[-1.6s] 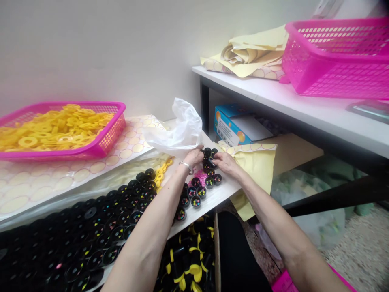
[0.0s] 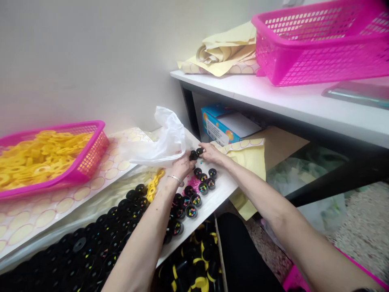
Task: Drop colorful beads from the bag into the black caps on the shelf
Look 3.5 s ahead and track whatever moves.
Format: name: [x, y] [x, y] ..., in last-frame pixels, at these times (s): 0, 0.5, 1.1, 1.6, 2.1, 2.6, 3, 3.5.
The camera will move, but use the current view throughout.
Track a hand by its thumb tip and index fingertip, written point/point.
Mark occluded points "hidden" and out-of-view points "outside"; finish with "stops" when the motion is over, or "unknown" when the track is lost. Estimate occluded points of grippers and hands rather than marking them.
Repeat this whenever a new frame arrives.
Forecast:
black round cap: [198, 172] [199, 172] [182, 172] [175, 171] [179, 168] [183, 166] stops
left hand: [195, 161]/[194, 159] [194, 177]/[207, 171] [184, 177]/[189, 173] [177, 173]/[176, 173] [195, 167]/[191, 162] [184, 169]/[183, 167] [186, 169]/[185, 167] [186, 170]/[186, 166]

